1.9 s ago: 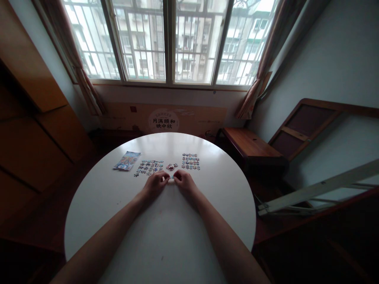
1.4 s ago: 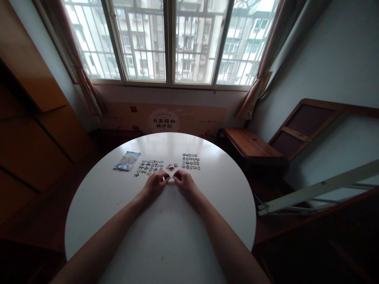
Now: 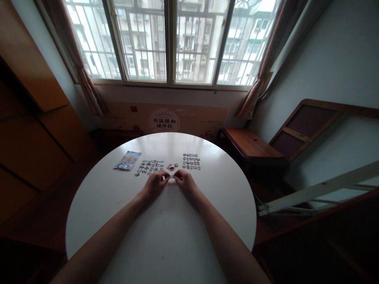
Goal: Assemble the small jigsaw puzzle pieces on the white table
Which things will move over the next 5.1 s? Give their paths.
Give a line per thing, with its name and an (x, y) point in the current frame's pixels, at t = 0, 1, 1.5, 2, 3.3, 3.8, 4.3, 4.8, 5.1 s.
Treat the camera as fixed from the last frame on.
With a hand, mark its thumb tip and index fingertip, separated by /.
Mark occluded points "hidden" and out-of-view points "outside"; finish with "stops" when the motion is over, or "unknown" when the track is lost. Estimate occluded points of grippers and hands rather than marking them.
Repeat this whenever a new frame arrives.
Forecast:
pale blue jigsaw piece: (172, 177) (169, 176) (169, 177) (169, 177) (166, 171) (168, 171) (170, 174) stops
right hand: (175, 178)/(174, 178) (187, 173)/(187, 174) (185, 173)/(182, 172) (184, 174)/(182, 171) (169, 179)/(170, 170) (174, 175)/(171, 174) stops

